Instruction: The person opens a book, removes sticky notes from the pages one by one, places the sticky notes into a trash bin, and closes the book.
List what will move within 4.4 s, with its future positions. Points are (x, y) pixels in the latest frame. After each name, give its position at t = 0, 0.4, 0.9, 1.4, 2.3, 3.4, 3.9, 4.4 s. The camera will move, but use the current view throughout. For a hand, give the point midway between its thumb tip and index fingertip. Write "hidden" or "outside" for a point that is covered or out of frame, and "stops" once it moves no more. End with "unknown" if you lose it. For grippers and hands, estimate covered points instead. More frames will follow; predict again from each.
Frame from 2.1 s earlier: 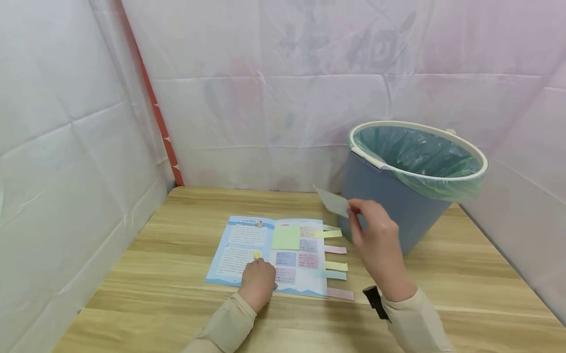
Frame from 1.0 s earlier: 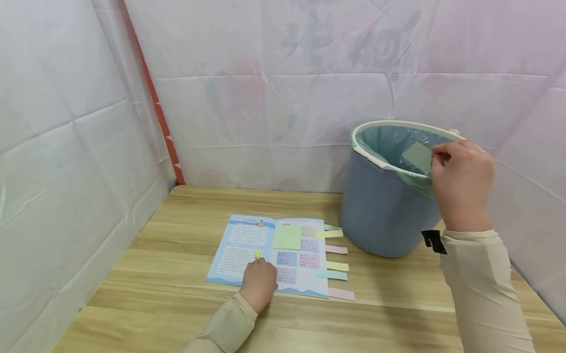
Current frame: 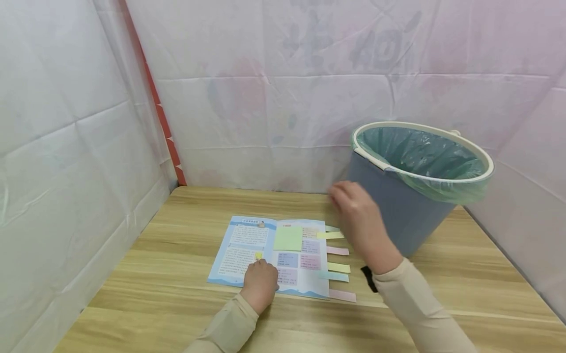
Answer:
light green square sticky note: (288, 238) (288, 238) (283, 238) (283, 235) (286, 231) (299, 220) (304, 210) (320, 165)
right hand: (341, 196) (301, 235) (297, 248) (298, 247) (305, 239) (320, 225) (324, 218) (349, 180)

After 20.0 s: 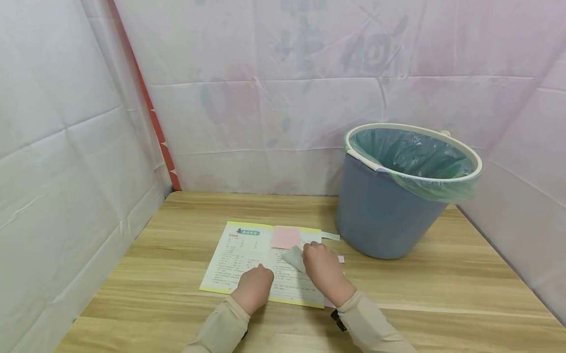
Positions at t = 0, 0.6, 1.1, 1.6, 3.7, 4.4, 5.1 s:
pale gray-green square sticky note: (294, 258) (300, 255) (316, 244) (348, 210) hidden hidden hidden
pink square sticky note: (286, 237) (286, 237) (286, 237) (286, 237) (279, 237) (282, 232) (287, 225)
right hand: (316, 262) (322, 256) (334, 246) (371, 210) (291, 246) (300, 245) (310, 236)

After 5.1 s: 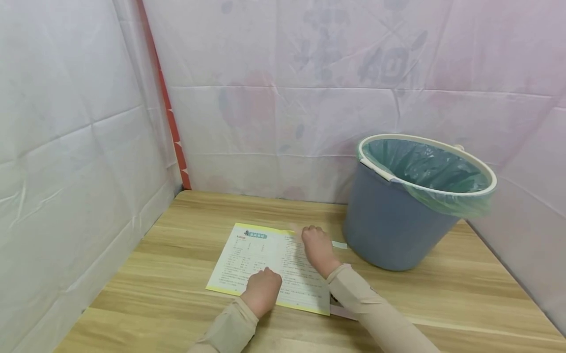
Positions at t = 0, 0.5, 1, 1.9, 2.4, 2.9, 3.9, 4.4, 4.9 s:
pink square sticky note: (295, 229) (306, 219) (314, 196) (427, 156) hidden hidden hidden hidden hidden
yellow sticky tab: (337, 282) (337, 282) (337, 282) (337, 282) (337, 282) (337, 282) (327, 280) (327, 276) (327, 269)
right hand: (317, 241) (327, 231) (338, 203) (459, 164) (452, 178) (407, 197) (345, 285) (345, 282) (349, 274)

